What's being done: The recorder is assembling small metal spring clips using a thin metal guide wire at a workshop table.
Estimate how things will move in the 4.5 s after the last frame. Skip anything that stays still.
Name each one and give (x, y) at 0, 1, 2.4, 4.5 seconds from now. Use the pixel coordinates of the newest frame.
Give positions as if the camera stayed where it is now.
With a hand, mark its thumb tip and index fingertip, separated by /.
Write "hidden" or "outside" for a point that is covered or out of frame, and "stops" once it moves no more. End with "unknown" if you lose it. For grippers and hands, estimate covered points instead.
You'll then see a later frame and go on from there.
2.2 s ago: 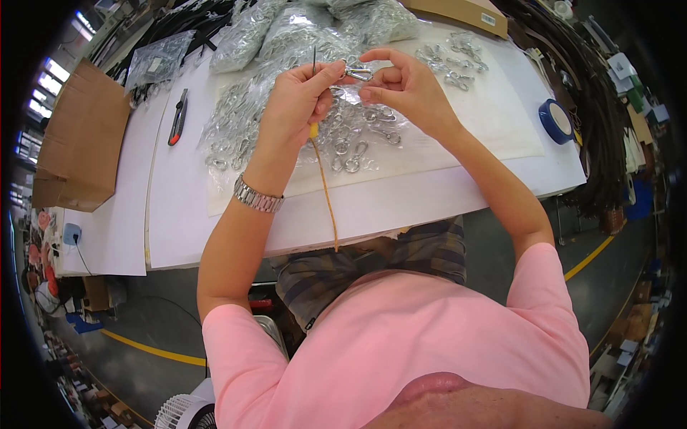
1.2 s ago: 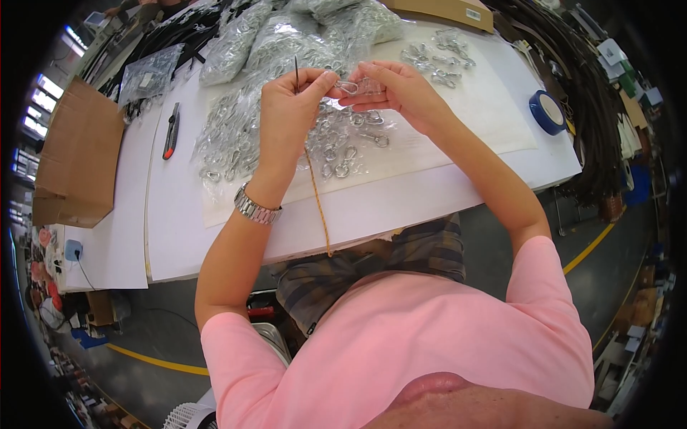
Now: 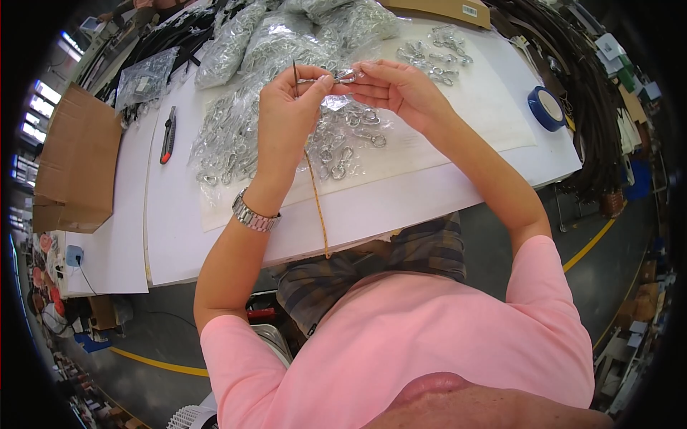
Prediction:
metal spring clip in clear sleeve: (341, 78) (347, 76) (346, 96) hidden
left hand: (329, 78)/(331, 77) (336, 81)/(332, 87) (340, 79)/(343, 82) (334, 85)/(340, 88)
right hand: (369, 63)/(355, 68) (365, 61)/(345, 70) (356, 86)/(339, 106) (379, 72)/(384, 79)

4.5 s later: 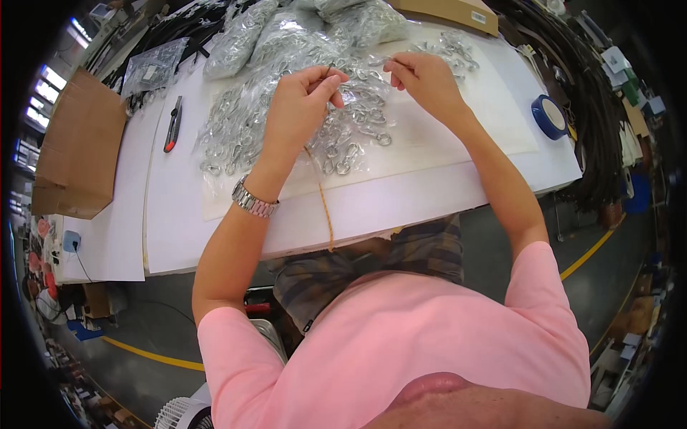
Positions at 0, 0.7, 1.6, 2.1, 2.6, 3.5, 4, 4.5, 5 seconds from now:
thin metal tool with yellow handle and cord: (315, 115) (314, 115) (329, 126) (325, 120) (324, 120) (309, 111) (309, 111) (309, 111) (318, 119)
metal spring clip in clear sleeve: (376, 62) (359, 82) (376, 84) (363, 76) (360, 85) (351, 73) (353, 72) (352, 73) (360, 78)
left hand: (344, 78)/(349, 81) (350, 70)/(351, 98) (364, 88)/(373, 95) (367, 86)/(367, 92) (364, 91)/(364, 91) (337, 66)/(341, 68) (340, 66)/(342, 69) (341, 67)/(344, 70) (346, 76)/(349, 78)
right hand: (389, 69)/(392, 76) (370, 70)/(371, 86) (388, 58)/(389, 75) (382, 55)/(368, 66) (375, 64)/(352, 72) (391, 53)/(371, 59) (392, 54)/(373, 59) (389, 51)/(373, 67) (393, 54)/(372, 65)

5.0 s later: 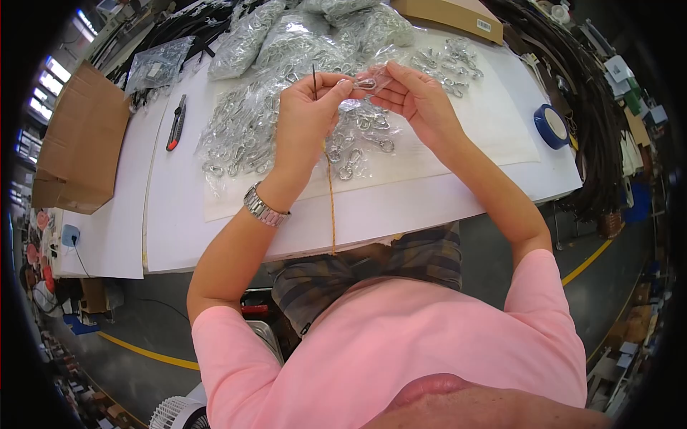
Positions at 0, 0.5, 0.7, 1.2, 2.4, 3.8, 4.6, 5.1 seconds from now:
thin metal tool with yellow handle and cord: (321, 124) (320, 121) (327, 122) (318, 119) (321, 127) (314, 111) (320, 121) (320, 123)
metal spring clip in clear sleeve: (364, 84) (365, 76) (368, 80) (362, 106) (358, 88) hidden hidden hidden
metal spring clip in clear sleeve: hidden hidden hidden hidden hidden (378, 71) (372, 99) (377, 104)
left hand: (349, 82)/(352, 84) (353, 81)/(350, 92) (362, 84)/(359, 98) (354, 82)/(354, 90) (355, 96)/(369, 85) (345, 71)/(350, 80) (359, 85)/(356, 102) (361, 86)/(356, 110)
right hand: (397, 61)/(376, 71) (387, 65)/(364, 65) (376, 76)/(359, 76) (363, 90)/(347, 88) (366, 87)/(368, 105) (386, 68)/(384, 78) (378, 92)/(374, 106) (373, 102)/(376, 113)

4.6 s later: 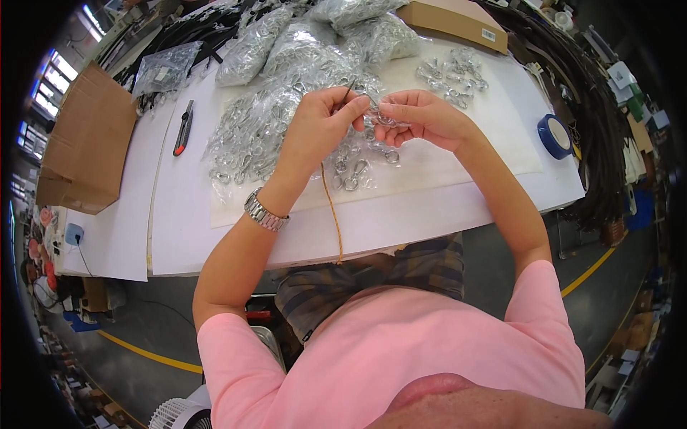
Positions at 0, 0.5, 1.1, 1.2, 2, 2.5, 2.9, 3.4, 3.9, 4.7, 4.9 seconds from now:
thin metal tool with yellow handle and cord: (328, 134) (328, 136) (330, 131) (326, 125) (350, 152) (348, 151) (326, 136) (337, 143) (344, 147) (350, 154) (349, 153)
metal spring clip in clear sleeve: (380, 114) (385, 118) (393, 125) (394, 104) (386, 102) (387, 104) (372, 107) (387, 131) (377, 99) (385, 106) (379, 107)
left hand: (367, 99)/(364, 116) (369, 101)/(363, 124) (366, 96)/(359, 115) (361, 90)/(360, 103) (388, 115)/(392, 131) (386, 112)/(389, 131) (363, 95)/(361, 118) (374, 113)/(360, 119) (387, 108)/(385, 112) (388, 118)/(396, 128) (387, 117)/(393, 125)
right hand: (385, 106)/(382, 121) (381, 116)/(384, 127) (385, 113)/(384, 132) (393, 81)/(387, 102) (399, 72)/(372, 84) (399, 77)/(377, 84) (388, 96)/(377, 97) (380, 122)/(378, 132) (390, 84)/(372, 88) (397, 76)/(373, 88) (393, 85)/(372, 99)

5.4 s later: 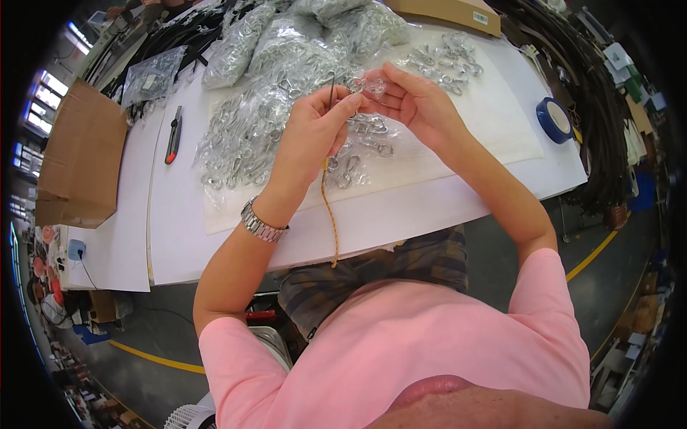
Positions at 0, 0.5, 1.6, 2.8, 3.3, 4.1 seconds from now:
thin metal tool with yellow handle and cord: (327, 139) (315, 131) (314, 133) (326, 135) (311, 127) (294, 122)
metal spring clip in clear sleeve: (367, 88) (348, 91) (349, 89) (358, 85) (362, 105) (360, 105)
left hand: (359, 96)/(366, 102) (346, 88)/(352, 87) (346, 89)/(354, 86) (361, 94)/(356, 80) (351, 89)/(352, 93) (313, 72)/(328, 64)
right hand: (393, 64)/(369, 76) (391, 62)/(369, 75) (387, 69)/(367, 75) (371, 86)/(350, 74) (363, 94)/(349, 90) (363, 105)/(359, 120)

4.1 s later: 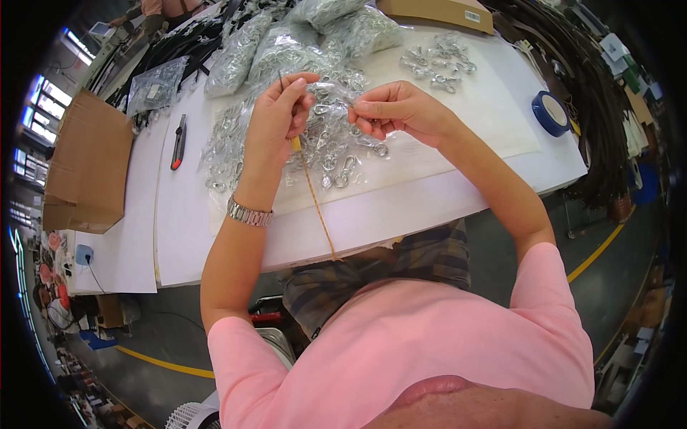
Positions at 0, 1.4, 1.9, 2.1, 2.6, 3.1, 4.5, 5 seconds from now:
thin metal tool with yellow handle and cord: (293, 125) (324, 136) (316, 138) (320, 138) (337, 145) (306, 125) (341, 139) (366, 140)
metal spring clip: hidden hidden (367, 84) (368, 118) (402, 160) (402, 160) hidden hidden
small clear plastic sleeve: hidden hidden (355, 81) (351, 105) (376, 103) (350, 97) hidden hidden
left hand: (310, 77)/(324, 69) (348, 106)/(357, 106) (335, 86)/(344, 93) (341, 87)/(351, 98) (372, 107)/(364, 106) (339, 86)/(338, 91) (370, 108)/(373, 111) (378, 106)/(382, 103)
right hand: (358, 106)/(355, 122) (387, 99)/(387, 87) (381, 68)/(376, 76) (364, 89)/(360, 96) (375, 81)/(372, 81) (367, 99)/(359, 83) (383, 86)/(380, 88) (393, 82)/(387, 82)

